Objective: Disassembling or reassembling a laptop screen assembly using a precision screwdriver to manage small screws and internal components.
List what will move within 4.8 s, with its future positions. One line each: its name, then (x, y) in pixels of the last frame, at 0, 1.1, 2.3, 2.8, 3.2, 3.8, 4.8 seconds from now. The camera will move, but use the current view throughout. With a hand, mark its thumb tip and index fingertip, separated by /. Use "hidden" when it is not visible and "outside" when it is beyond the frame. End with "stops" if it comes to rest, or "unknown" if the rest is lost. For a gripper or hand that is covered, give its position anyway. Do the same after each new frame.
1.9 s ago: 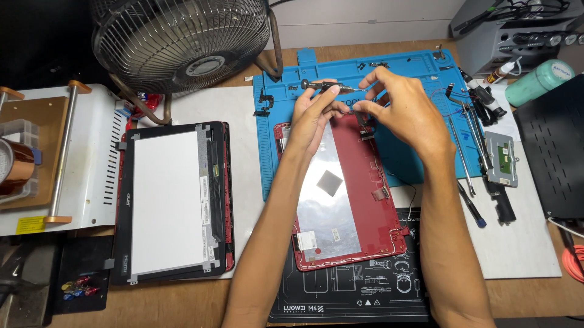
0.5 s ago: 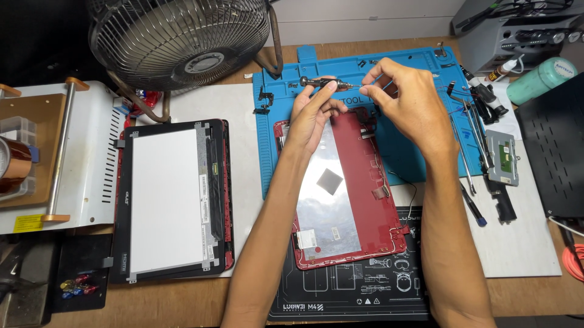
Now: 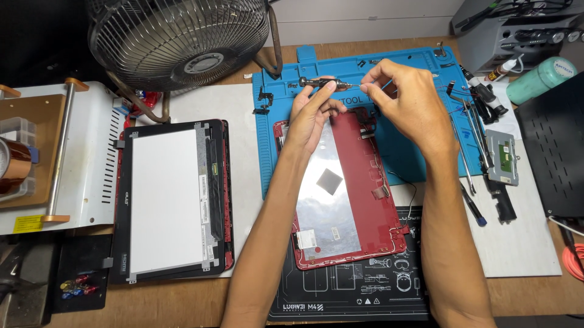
right hand: (364, 85)/(366, 90) (425, 94)/(425, 92) (460, 86)/(463, 79) (487, 88)/(474, 82) (466, 79)/(468, 83) (381, 84)/(385, 80) (364, 91)/(365, 87)

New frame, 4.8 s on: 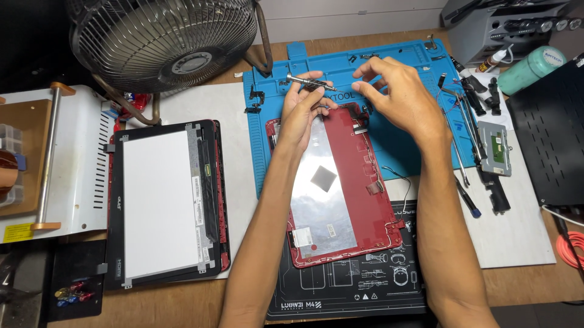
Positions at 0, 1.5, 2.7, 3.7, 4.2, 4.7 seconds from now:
black and silver precision screwdriver: (311, 84) (344, 90) (356, 87) (348, 89) stops
left hand: (323, 88)/(321, 75) (346, 105)/(349, 80) (327, 105)/(341, 91) (344, 96)/(350, 90) (352, 99)/(356, 82) (344, 95)/(351, 89)
right hand: (355, 85)/(356, 82) (342, 86)/(339, 75) (354, 80)/(358, 72) (340, 81)/(351, 72) stops

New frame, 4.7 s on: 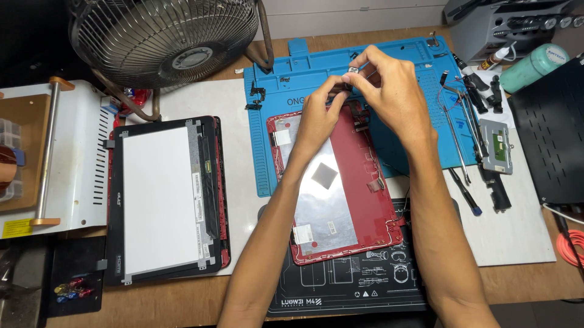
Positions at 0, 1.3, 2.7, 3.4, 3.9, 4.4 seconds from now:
left hand: (346, 92)/(354, 86) (354, 95)/(350, 84) (350, 96)/(355, 73) (339, 102)/(350, 72) (335, 100)/(348, 70) (331, 96)/(347, 86)

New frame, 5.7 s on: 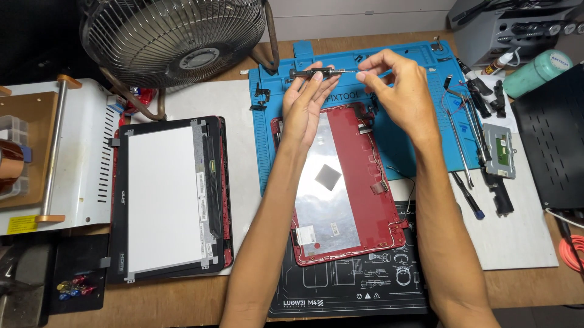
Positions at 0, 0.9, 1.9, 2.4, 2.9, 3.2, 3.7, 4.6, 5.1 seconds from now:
right hand: (358, 73)/(359, 69) (359, 71)/(359, 72) (408, 65)/(404, 66) (425, 92)/(428, 95) (425, 90)/(427, 97) (428, 88)/(428, 93) (423, 96)/(423, 94) (425, 97)/(424, 102) (431, 93)/(428, 92)

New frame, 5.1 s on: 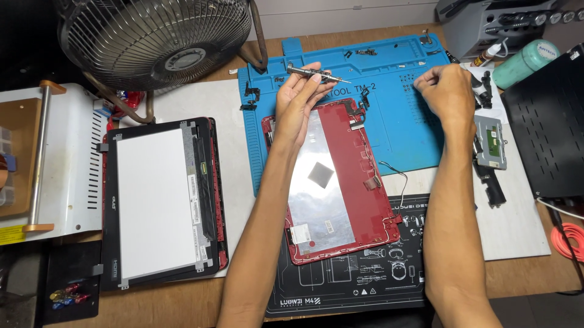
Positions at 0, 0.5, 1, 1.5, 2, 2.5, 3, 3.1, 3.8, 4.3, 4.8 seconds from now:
black and silver precision screwdriver: (315, 75) (316, 76) (326, 79) (343, 83) (361, 76) (364, 78) (365, 77) (365, 77) (361, 80) stops
left hand: (318, 77)/(318, 64) (319, 79)/(321, 64) (331, 84)/(336, 66) (345, 96)/(352, 77) (343, 93)/(339, 66) (336, 97)/(343, 71) (338, 98)/(346, 74) (339, 99)/(348, 76) (343, 106)/(352, 79) stops
right hand: (421, 85)/(418, 85) (377, 65)/(374, 67) (345, 70)/(346, 72) (341, 75)/(340, 63) (362, 65)/(364, 55) (368, 66)/(368, 56) (369, 65)/(370, 56) (369, 65)/(370, 56) (358, 68)/(363, 57) (349, 67)/(349, 63) (351, 65)/(352, 67)

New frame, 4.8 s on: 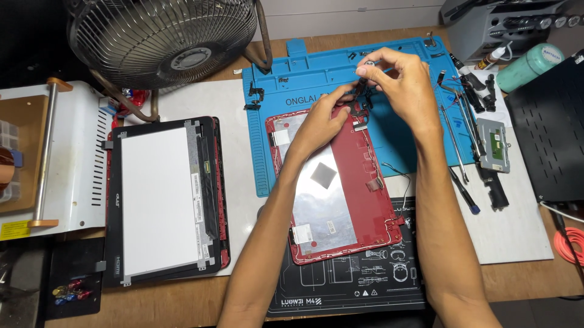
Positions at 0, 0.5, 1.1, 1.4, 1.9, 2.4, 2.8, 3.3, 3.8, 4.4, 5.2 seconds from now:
right hand: (357, 68)/(357, 70) (362, 64)/(360, 70) (359, 65)/(358, 70) (362, 59)/(359, 68) (365, 59)/(363, 69) (362, 61)/(361, 71) (360, 63)/(358, 72) (362, 64)/(360, 74) (366, 60)/(365, 70) stops

